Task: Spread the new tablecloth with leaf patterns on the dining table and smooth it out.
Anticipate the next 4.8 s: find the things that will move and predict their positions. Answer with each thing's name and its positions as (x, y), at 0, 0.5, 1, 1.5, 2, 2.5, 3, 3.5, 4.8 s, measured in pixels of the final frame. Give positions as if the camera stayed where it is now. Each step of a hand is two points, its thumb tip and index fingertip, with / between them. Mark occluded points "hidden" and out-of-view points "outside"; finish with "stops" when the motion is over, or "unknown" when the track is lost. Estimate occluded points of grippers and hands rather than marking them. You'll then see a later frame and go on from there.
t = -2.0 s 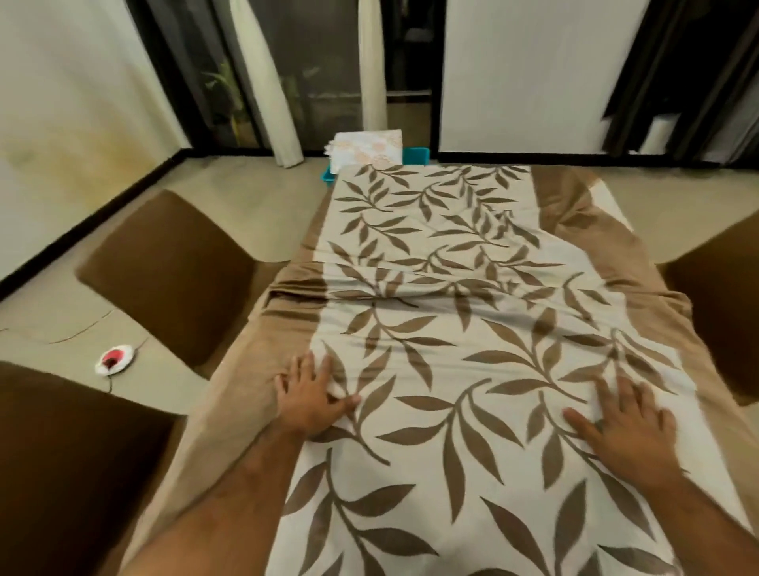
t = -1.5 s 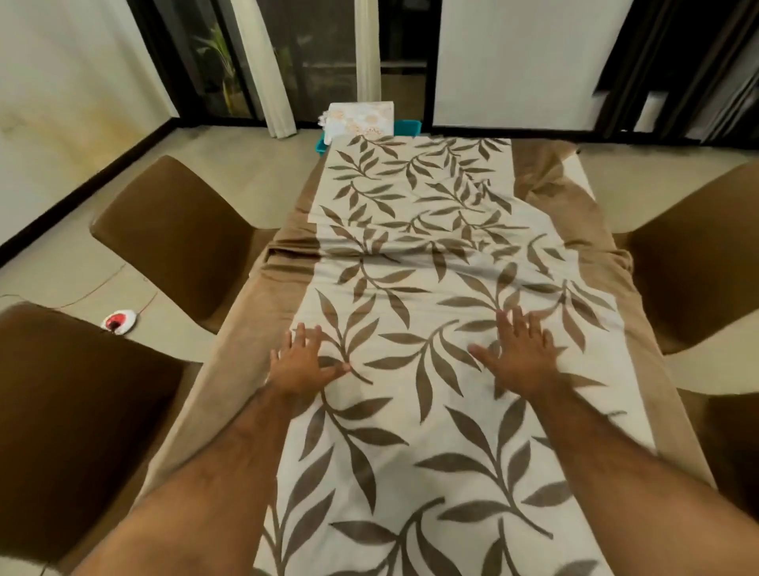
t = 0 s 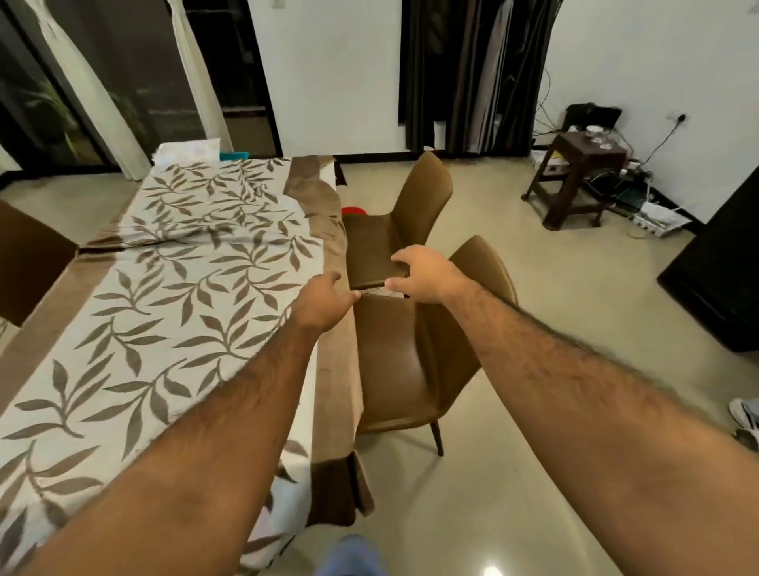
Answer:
brown and white leaf-patterned tablecloth: (190, 297) (190, 297) (190, 297) (190, 297) (190, 297) (190, 297) (317, 104) (311, 93) (299, 104)
left hand: (360, 289)/(337, 273) (418, 215)/(394, 205) (452, 154)/(447, 159) (461, 114)/(459, 121) (403, 88)/(398, 92) (356, 111)/(352, 113) (332, 148)/(325, 152) (333, 149)/(335, 162) (330, 162)/(337, 159)
right hand: (386, 281)/(394, 255) (438, 211)/(436, 194) (473, 155)/(473, 157) (467, 120)/(468, 123) (412, 87)/(415, 86) (361, 105)/(360, 104) (328, 151)/(330, 151) (347, 138)/(348, 137) (332, 148)/(334, 147)

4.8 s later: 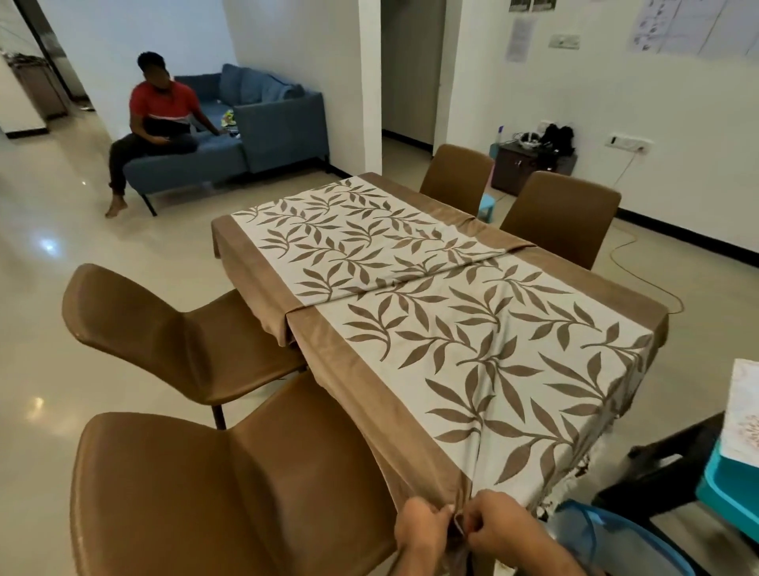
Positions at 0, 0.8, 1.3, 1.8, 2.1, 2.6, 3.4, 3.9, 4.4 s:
brown and white leaf-patterned tablecloth: (427, 297) (421, 303) (418, 295) (413, 292) (413, 294) (406, 295) (402, 288) (409, 304) (409, 304)
right hand: (479, 538)/(477, 544) (485, 491)/(493, 471) (484, 485)/(493, 457) (487, 497)/(489, 473) (479, 485)/(489, 456) (462, 488)/(477, 466) (510, 444)/(524, 403) (711, 455)/(695, 415) outside

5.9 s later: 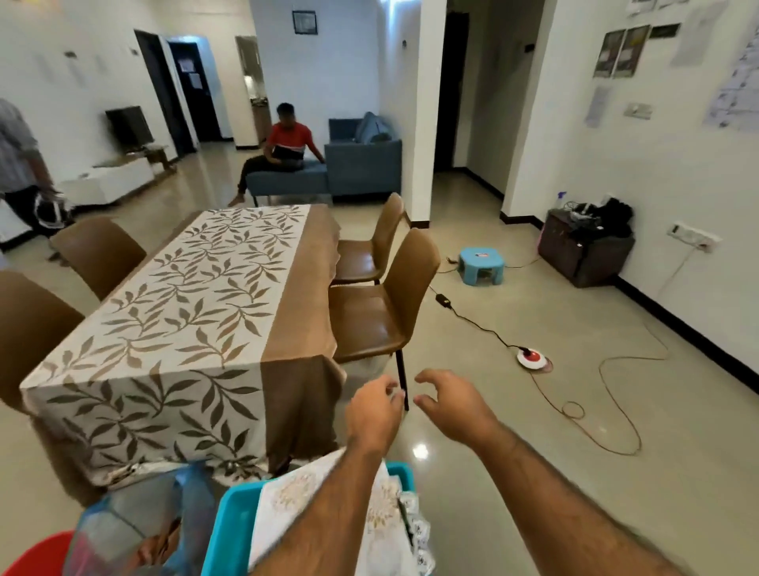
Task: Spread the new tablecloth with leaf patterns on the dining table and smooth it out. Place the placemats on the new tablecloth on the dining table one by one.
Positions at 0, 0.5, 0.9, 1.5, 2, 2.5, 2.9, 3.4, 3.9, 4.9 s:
brown and white leaf-patterned tablecloth: (208, 291) (208, 291) (208, 291) (262, 253) (244, 273) (245, 267) (244, 271) (244, 275) (210, 364) (210, 364)
left hand: (402, 386)/(397, 380) (454, 329)/(444, 325) (412, 274)/(401, 270) (349, 272)/(346, 277) (325, 317)/(318, 317) (335, 305)/(334, 309) (328, 301)/(316, 307) (329, 306)/(309, 313) (313, 278)/(298, 280) (399, 489)/(397, 518)
right hand: (414, 393)/(414, 375) (465, 326)/(457, 319) (437, 255)/(431, 251) (359, 242)/(355, 244) (324, 286)/(314, 290) (325, 278)/(324, 284) (319, 276)/(309, 273) (324, 280)/(310, 275) (307, 267)/(297, 268) (364, 435)/(345, 442)

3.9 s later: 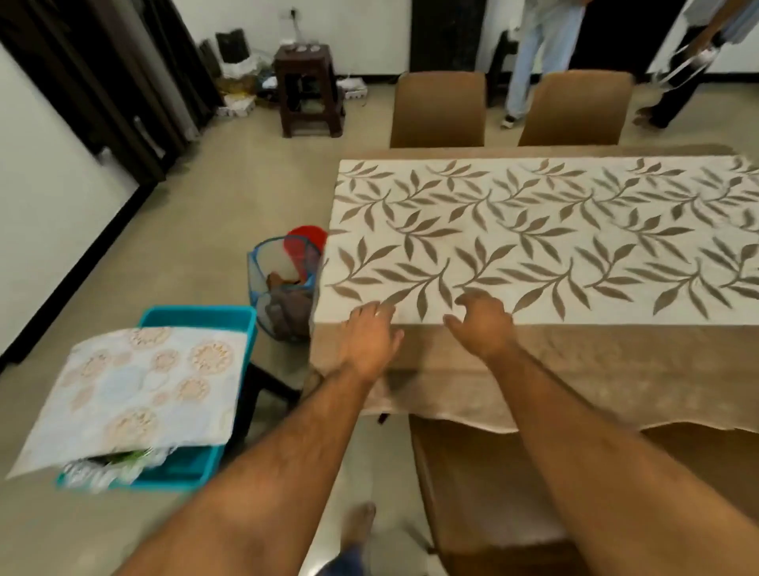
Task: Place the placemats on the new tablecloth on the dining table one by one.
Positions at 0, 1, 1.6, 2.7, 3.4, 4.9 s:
stack of white floral placemats: (140, 390) (140, 390) (129, 395) (169, 300) (356, 281) (420, 306)
left hand: (400, 327)/(393, 304) outside (84, 456)/(81, 468) outside (300, 215)/(300, 218) (412, 243)/(419, 237)
right hand: (446, 316)/(458, 304) (55, 395)/(78, 376) (104, 440)/(116, 416) (189, 233)/(245, 268) (417, 271)/(423, 276) (424, 348)/(421, 337)

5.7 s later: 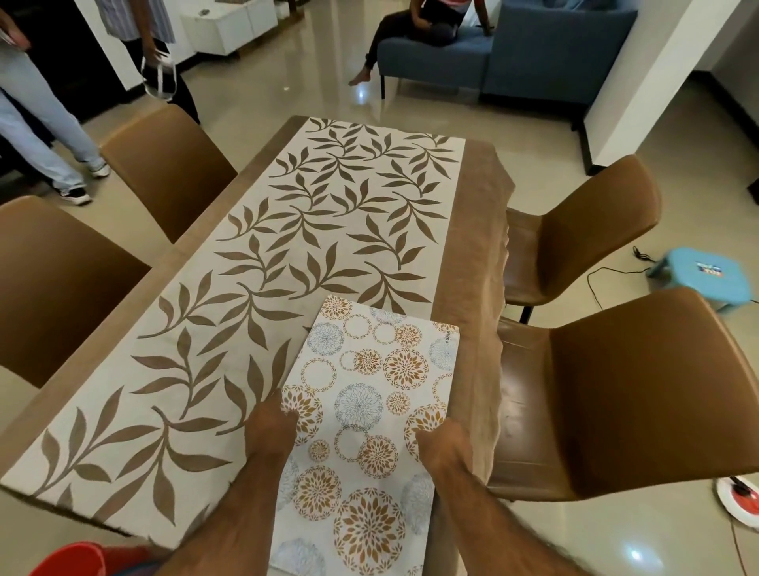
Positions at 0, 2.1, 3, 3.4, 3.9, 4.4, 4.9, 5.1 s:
stack of white floral placemats: (358, 422) (392, 426) (391, 422) (360, 374) (415, 309) (584, 291) (663, 225) (672, 213)
white floral placemat: hidden (305, 377) (307, 376) (348, 397) stops
left hand: (294, 410)/(280, 396) (328, 410)/(309, 394) (290, 397)/(280, 396) (294, 356)/(285, 364) (333, 288)/(312, 285) (503, 275)/(473, 269) (599, 199)/(578, 200) (611, 191)/(593, 191)
right hand: (418, 430)/(425, 436) (463, 433)/(465, 423) (462, 428)/(465, 408) (435, 376)/(436, 354) (504, 318)/(506, 300) (675, 295)/(681, 277) (739, 227)/(739, 213) (738, 208)/(736, 195)

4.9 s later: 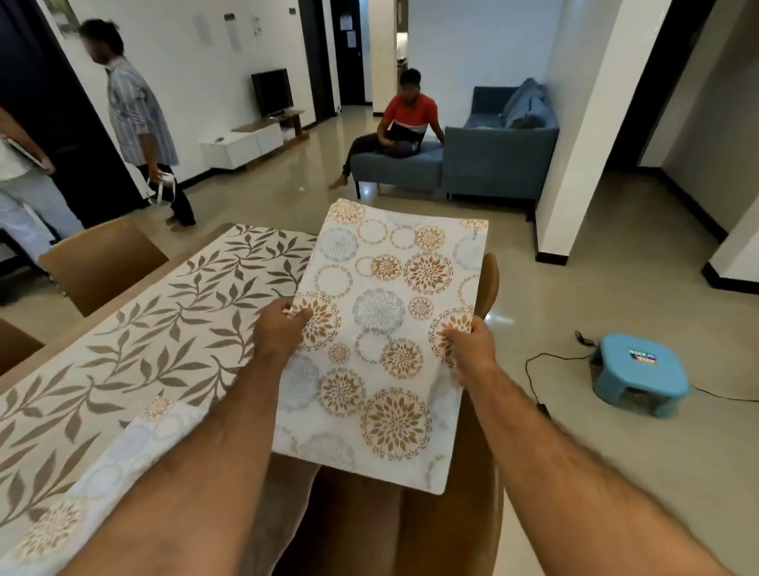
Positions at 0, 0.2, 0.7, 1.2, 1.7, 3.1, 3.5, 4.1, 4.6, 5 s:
stack of white floral placemats: (377, 330) (404, 317) (430, 292) (302, 368) (116, 527) (144, 567) (178, 525) (197, 495) (197, 489) (202, 434)
white floral placemat: (107, 481) (107, 481) (107, 481) (107, 481) (178, 427) (172, 446) (192, 423) (210, 398) (214, 394) (80, 555)
left hand: (310, 310)/(302, 309) (340, 300)/(330, 299) (370, 300)/(354, 303) (252, 418)/(210, 409) outside outside outside (156, 558)/(127, 570) (152, 548)/(124, 559) (149, 491)/(127, 490)
right hand: (447, 332)/(452, 319) (466, 313)/(469, 301) (469, 271)/(464, 261) (342, 308)/(334, 300) (240, 426)/(242, 425) (214, 454)/(234, 419) (226, 439)/(242, 402) (251, 414)/(266, 386) (242, 412)/(260, 388) (246, 372)/(251, 376)

